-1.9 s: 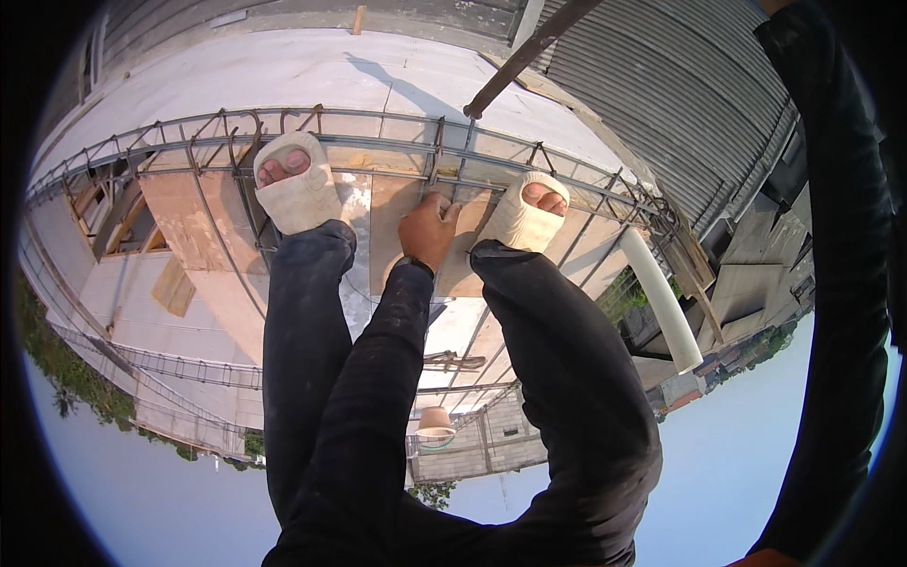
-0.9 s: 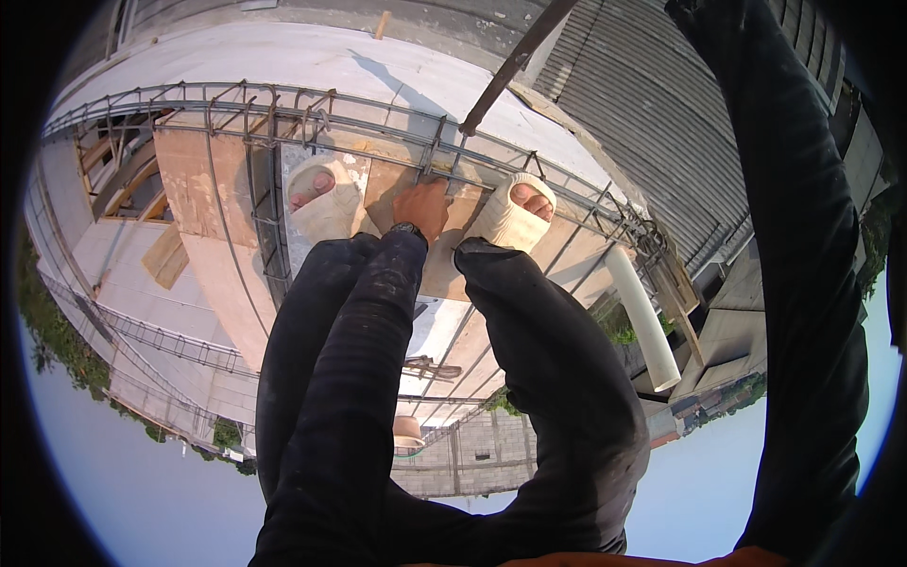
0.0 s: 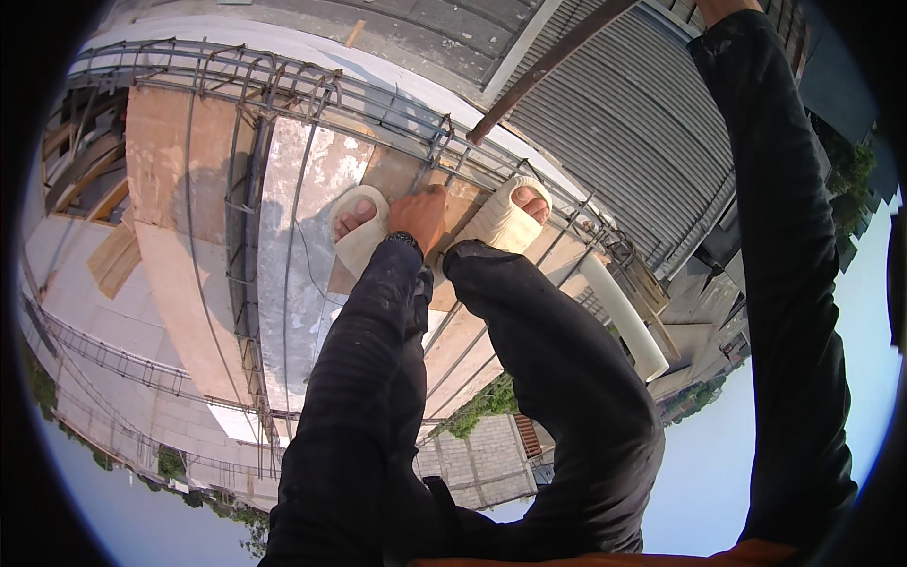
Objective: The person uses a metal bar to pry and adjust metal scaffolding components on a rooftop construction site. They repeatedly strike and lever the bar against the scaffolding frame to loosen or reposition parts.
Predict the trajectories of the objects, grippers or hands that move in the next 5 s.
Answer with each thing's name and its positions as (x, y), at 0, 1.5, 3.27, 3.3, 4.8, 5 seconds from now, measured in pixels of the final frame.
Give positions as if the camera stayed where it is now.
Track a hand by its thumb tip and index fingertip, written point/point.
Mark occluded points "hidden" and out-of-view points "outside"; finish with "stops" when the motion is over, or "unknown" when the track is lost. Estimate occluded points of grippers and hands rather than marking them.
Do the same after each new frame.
long rusty metal bar: (570, 43) (451, 529) (400, 350) (403, 348) (433, 399) (462, 423)
left hand: (443, 207)/(435, 201) outside (384, 435)/(373, 430) (385, 431)/(375, 426) (417, 504)/(419, 491) (451, 553)/(461, 524)

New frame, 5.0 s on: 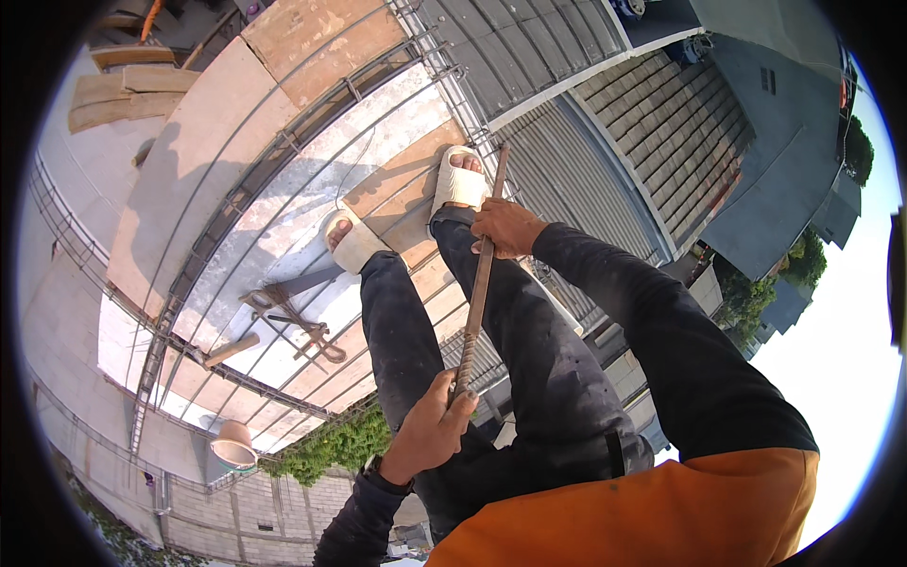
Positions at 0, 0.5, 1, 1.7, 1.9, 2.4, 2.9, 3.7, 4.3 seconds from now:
long rusty metal bar: (482, 276) (548, 226) (477, 289) (428, 259) (425, 254) (409, 222) (652, 255) (611, 231) (614, 164)
left hand: (469, 398)/(462, 385) (631, 364)/(610, 295) (458, 436)/(436, 396) (373, 367)/(357, 394) (360, 358)/(349, 388) (310, 383)/(302, 392) (494, 259)/(477, 238) (549, 215)/(557, 190) (431, 365)/(412, 347)
right hand: (477, 251)/(486, 240) (506, 196)/(510, 181) (490, 191)/(478, 212) (474, 176)/(458, 197) (455, 183)/(442, 203) (444, 156)/(445, 188) (717, 244)/(689, 251) (699, 306)/(693, 285) (698, 203)/(706, 205)

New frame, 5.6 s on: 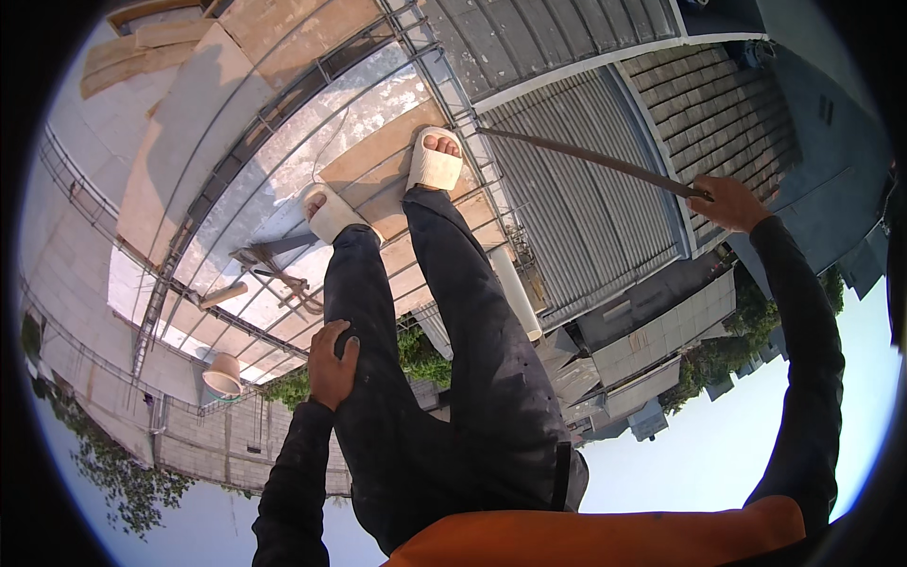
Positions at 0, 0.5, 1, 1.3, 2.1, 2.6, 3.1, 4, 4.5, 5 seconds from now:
long rusty metal bar: (598, 159) (585, 184) (548, 224) (518, 245) (477, 308) (497, 267) (521, 246) (521, 277) (595, 354) (593, 395)
left hand: (352, 342)/(346, 327) (348, 338)/(340, 321) (345, 341)/(339, 327) (343, 342)/(337, 328) (336, 346)/(332, 332) (369, 190)/(366, 176) (379, 166)/(379, 157) (373, 164)/(369, 153) (315, 309)/(308, 296) (374, 327)/(369, 309)
right hand: (693, 199)/(699, 190) (665, 252)/(667, 248) (592, 314)/(608, 296) (533, 335)/(554, 322) (469, 331)/(479, 324) (513, 366)/(512, 381) (527, 355)/(522, 373) (543, 351)/(519, 360) (599, 386)/(572, 388) (590, 434)/(575, 408)

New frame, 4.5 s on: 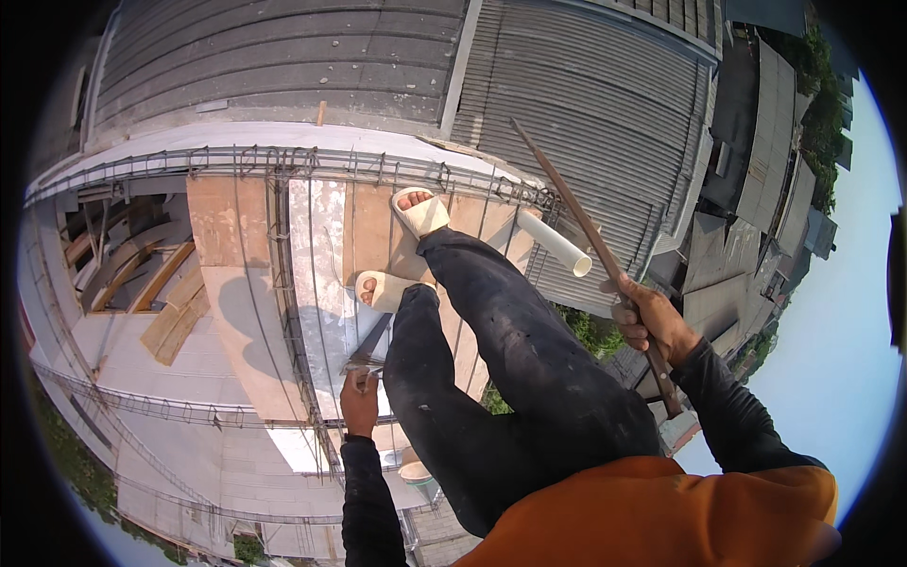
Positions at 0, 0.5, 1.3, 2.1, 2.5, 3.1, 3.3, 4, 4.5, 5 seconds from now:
long rusty metal bar: (598, 247) (617, 292) (589, 303) (546, 287) (548, 288) (549, 275) (546, 270) (541, 187) (534, 118) (531, 116)
left hand: (374, 374)/(368, 369) (399, 362)/(391, 352) (468, 227)/(464, 213) (488, 169)/(480, 172) (488, 171)/(482, 173) (488, 177)/(483, 179) (491, 182)/(485, 182) (483, 177)/(481, 179) (464, 130)/(462, 123) (480, 162)/(483, 159)
right hand: (626, 275)/(605, 296) (641, 336)/(620, 315) (601, 358)/(594, 343) (580, 384)/(575, 398) (588, 394)/(581, 384) (595, 387)/(589, 378) (591, 366)/(585, 358) unknown

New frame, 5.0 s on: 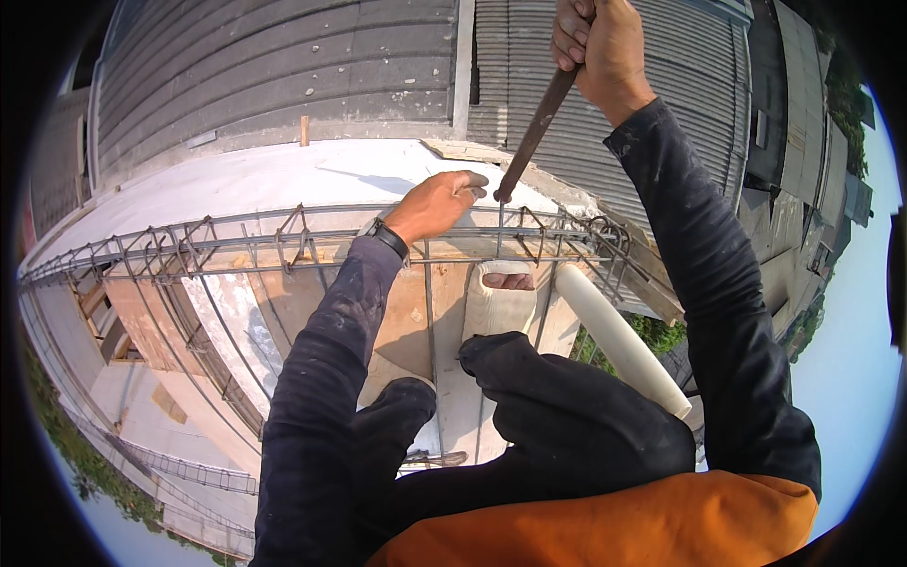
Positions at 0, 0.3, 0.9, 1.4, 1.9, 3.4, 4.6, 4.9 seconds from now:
long rusty metal bar: (563, 82) (566, 104) (556, 88) (582, 90) (737, 387) (520, 464) (409, 505) (491, 522)
left hand: (473, 193)/(482, 183) (490, 204)/(497, 187) (529, 178)/(519, 168) (529, 187)/(519, 169) (643, 77)/(646, 52) outside outside outside
right hand: outside/(590, 15) outside/(592, 44) outside/(570, 20) unknown

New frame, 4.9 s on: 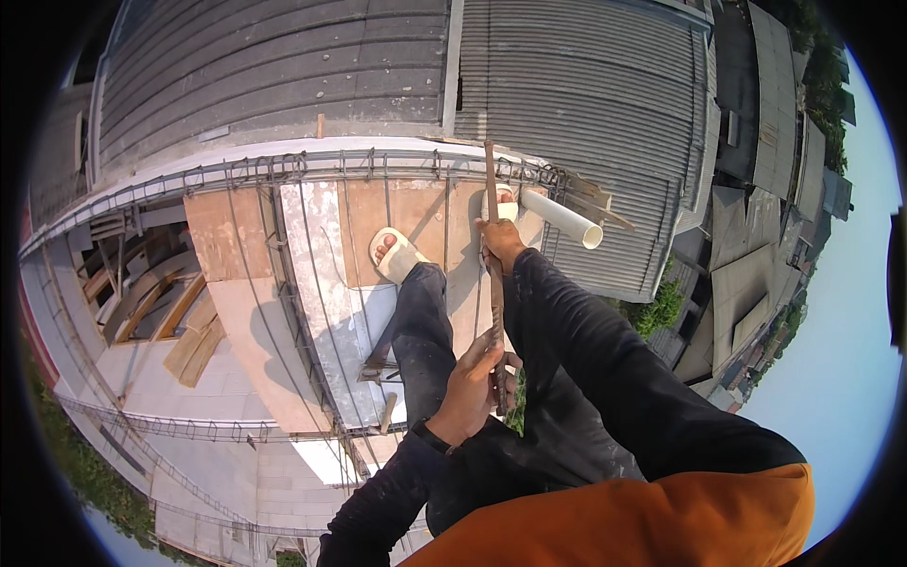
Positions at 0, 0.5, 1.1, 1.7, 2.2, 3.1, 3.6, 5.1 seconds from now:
long rusty metal bar: (495, 272) (548, 269) (563, 213) (540, 142) (532, 129) (492, 135) (480, 143) hidden
left hand: (495, 345)/(505, 333) (584, 357)/(571, 331) (509, 346)/(498, 326) (460, 382)/(445, 361) (447, 317)/(436, 303) (488, 198)/(484, 192) (489, 198)/(480, 196) (491, 163)/(482, 160)
right hand: (476, 223)/(481, 233) (526, 218)/(527, 220) (540, 194)/(546, 194) (538, 148)/(536, 129) (522, 141)/(531, 136) (482, 150)/(485, 149) (480, 157)/(483, 156) unknown

